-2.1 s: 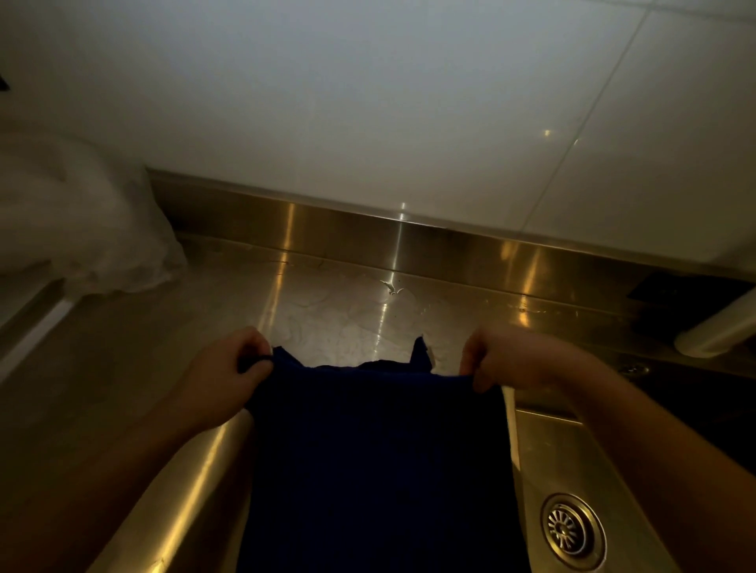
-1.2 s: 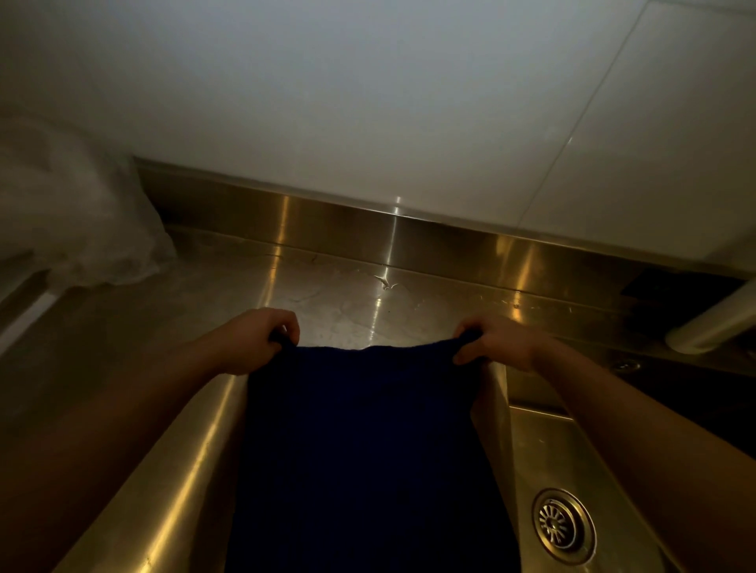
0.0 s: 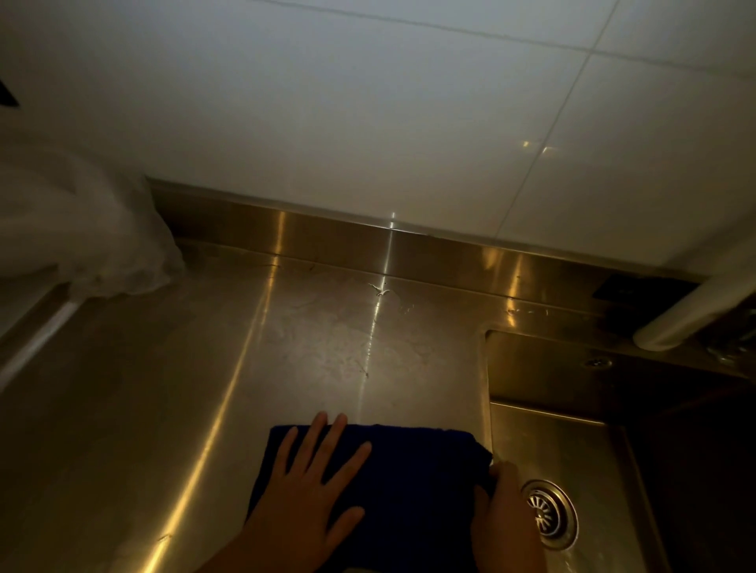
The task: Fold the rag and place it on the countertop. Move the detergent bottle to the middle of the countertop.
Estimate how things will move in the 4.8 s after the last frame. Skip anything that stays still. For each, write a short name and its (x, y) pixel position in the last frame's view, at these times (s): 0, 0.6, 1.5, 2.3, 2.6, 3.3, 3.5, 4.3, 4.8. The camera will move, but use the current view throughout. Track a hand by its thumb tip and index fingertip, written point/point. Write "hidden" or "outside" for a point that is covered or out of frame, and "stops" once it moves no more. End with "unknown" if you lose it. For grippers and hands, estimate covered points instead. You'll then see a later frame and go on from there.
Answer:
dark blue rag: (384, 496) (344, 488) (329, 493) (378, 543) (383, 555) (372, 550) stops
left hand: (362, 513)/(361, 449) (313, 433)/(303, 400) (311, 436)/(328, 405) (340, 535)/(324, 525) (329, 552)/(331, 546) (362, 564)/(364, 492) (358, 563)/(362, 487) outside outside
right hand: (475, 485)/(481, 472) (244, 513)/(256, 467) outside/(307, 550) (425, 543)/(426, 544) outside/(445, 565) outside/(386, 503) outside/(382, 541) outside outside

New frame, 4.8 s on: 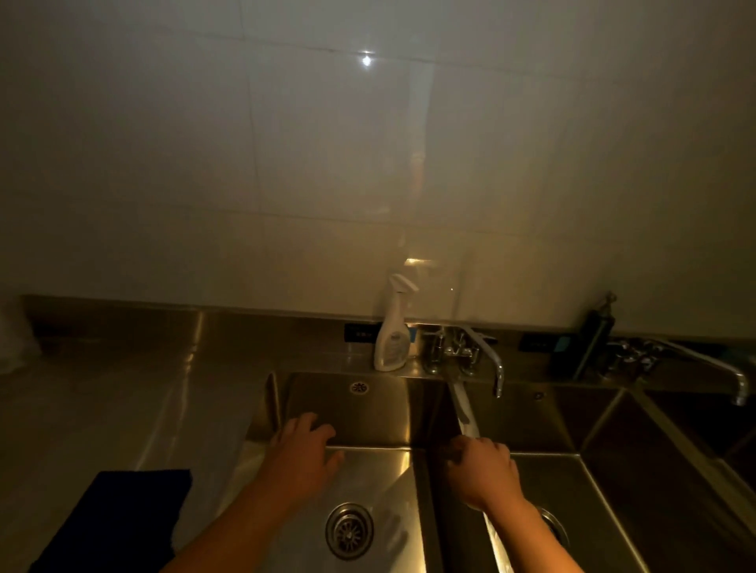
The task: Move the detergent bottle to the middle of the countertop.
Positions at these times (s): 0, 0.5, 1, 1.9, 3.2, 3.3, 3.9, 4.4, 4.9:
white spray bottle: (393, 328) (393, 328) (393, 328) (394, 326) (358, 393) (339, 396) (253, 391) (145, 373) (115, 365)
dark green pump bottle: (589, 341) (589, 341) (589, 341) (590, 336) (487, 432) (459, 434) (370, 428) (258, 410) (194, 389)
left hand: (342, 447)/(337, 421) (437, 396)/(425, 383) (404, 351)/(381, 327) (404, 340)/(386, 323) (382, 410)/(352, 383) (363, 410)/(335, 383) (275, 405)/(247, 375) (162, 390)/(148, 365) (132, 378)/(117, 355)
right hand: (447, 457)/(451, 440) (572, 403)/(569, 394) (588, 353)/(621, 347) (573, 331)/(590, 326) (465, 440)/(483, 407) (435, 441)/(457, 407) (340, 439)/(374, 404) (221, 422)/(265, 390) (158, 398)/(199, 372)

